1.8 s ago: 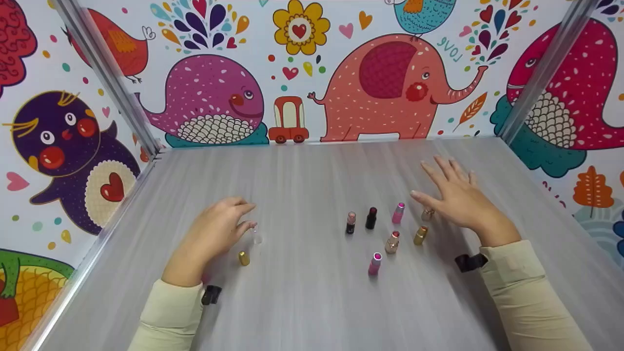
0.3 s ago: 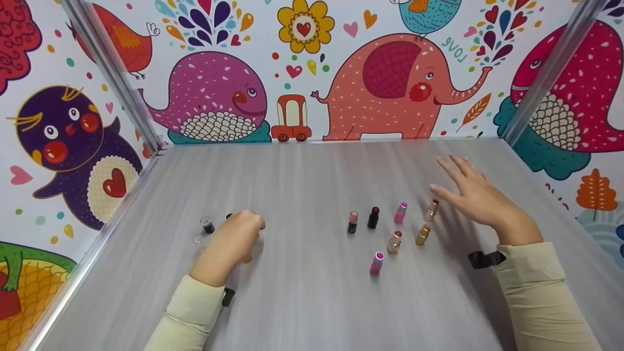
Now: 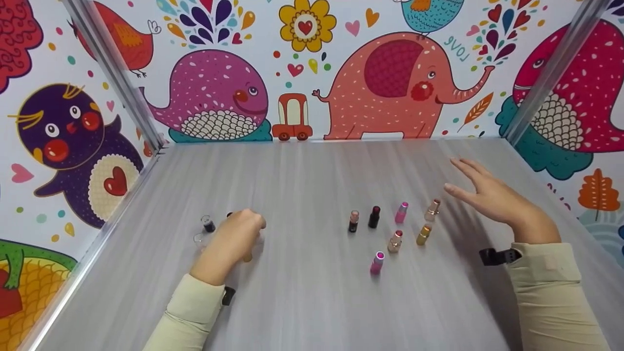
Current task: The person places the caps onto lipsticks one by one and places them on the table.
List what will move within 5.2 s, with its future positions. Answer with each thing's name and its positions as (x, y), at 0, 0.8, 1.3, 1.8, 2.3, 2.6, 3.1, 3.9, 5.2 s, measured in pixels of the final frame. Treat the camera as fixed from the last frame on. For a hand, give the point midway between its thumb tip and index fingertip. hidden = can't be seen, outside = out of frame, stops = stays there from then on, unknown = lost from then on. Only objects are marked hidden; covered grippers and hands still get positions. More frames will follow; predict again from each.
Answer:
right hand: (445, 178) (434, 216) (427, 224) (425, 223) (429, 221) (428, 221) (424, 218) (426, 222) (428, 215)

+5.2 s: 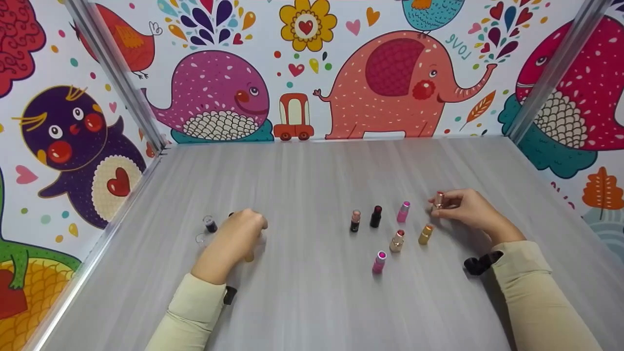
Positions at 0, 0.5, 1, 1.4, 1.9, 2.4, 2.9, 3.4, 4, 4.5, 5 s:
rose-gold lipstick with red tip: (438, 202) (439, 188) (432, 180) (421, 181) (407, 188) (400, 190) (383, 198) (366, 198) (369, 197) stops
left hand: (255, 242) (255, 242) (256, 241) (256, 241) (256, 241) (254, 243) (255, 242) (255, 242) (253, 238) (250, 220) (253, 208)
right hand: (430, 214) (431, 198) (425, 190) (416, 191) (403, 199) (396, 201) (380, 208) (363, 208) stops

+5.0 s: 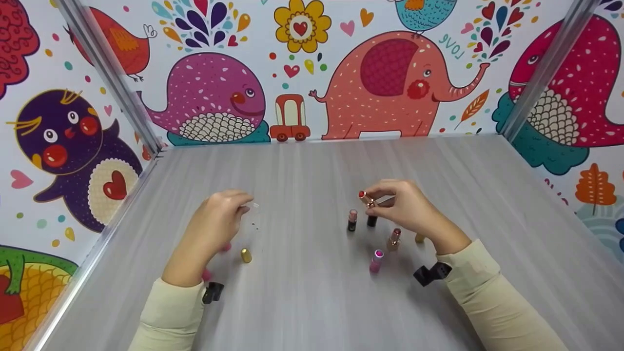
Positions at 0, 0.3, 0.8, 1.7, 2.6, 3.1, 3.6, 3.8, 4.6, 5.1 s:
rose-gold lipstick with red tip: (367, 200) (365, 202) (359, 207) (346, 224) (341, 228) (337, 227) stops
clear lipstick cap: (251, 207) (262, 201) (286, 202) (323, 223) (328, 228) (328, 227) (327, 229) (327, 230) (328, 231) (324, 227)
left hand: (250, 209) (260, 205) (281, 209) (316, 229) (322, 235) stops
right hand: (363, 210) (361, 211) (356, 216) (340, 234) (335, 237) stops

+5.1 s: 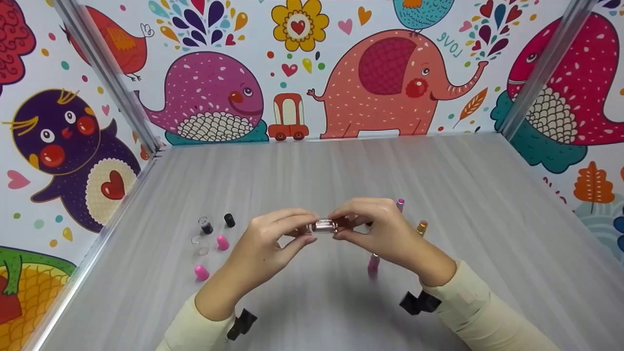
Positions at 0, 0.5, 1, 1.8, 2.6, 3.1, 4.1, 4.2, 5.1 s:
rose-gold lipstick with red tip: (331, 226) (324, 220) (285, 195) (242, 187) (247, 194) (244, 189) (236, 191) stops
clear lipstick cap: (322, 226) (309, 218) (273, 194) (233, 184) (240, 186) (241, 183) (234, 185) stops
left hand: (318, 235) (303, 226) (268, 201) (235, 186) (242, 189) (241, 183) (237, 187) (238, 187) (226, 187)
right hand: (330, 234) (336, 228) (362, 192) (377, 182) (378, 184) unknown

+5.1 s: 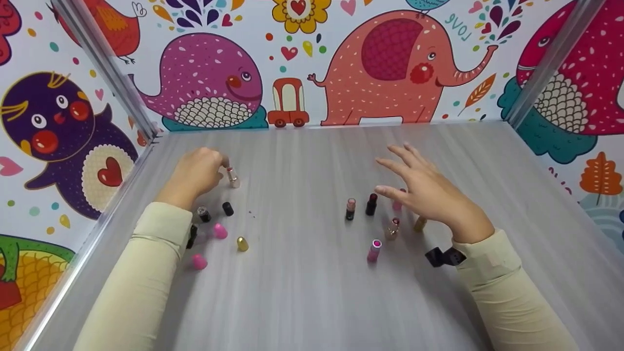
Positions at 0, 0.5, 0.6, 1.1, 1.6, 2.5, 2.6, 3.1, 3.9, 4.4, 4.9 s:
left hand: (224, 175) (232, 194) (231, 199) (243, 238) (247, 249) (243, 243) stops

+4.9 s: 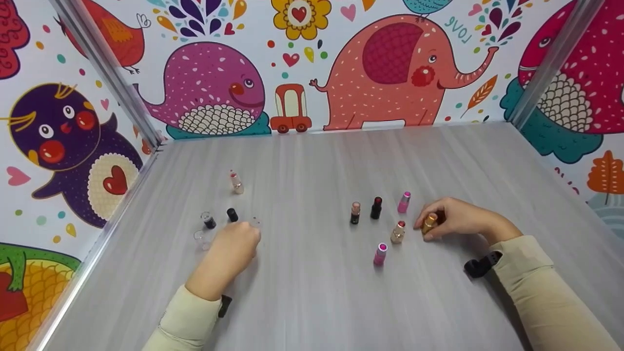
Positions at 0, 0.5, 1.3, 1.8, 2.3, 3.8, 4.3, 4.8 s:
gold lipstick cap: hidden hidden (252, 243) (254, 240) (262, 235) (292, 230) stops
gold lipstick: (429, 222) (429, 223) (429, 222) (429, 222) (429, 223) (430, 223) (431, 219) (427, 210)
left hand: (249, 248) (248, 248) (249, 245) (247, 245) (270, 243) (297, 239) stops
right hand: (420, 239) (421, 237) (421, 236) (422, 236) (421, 236) (423, 236) (426, 233) (422, 226)

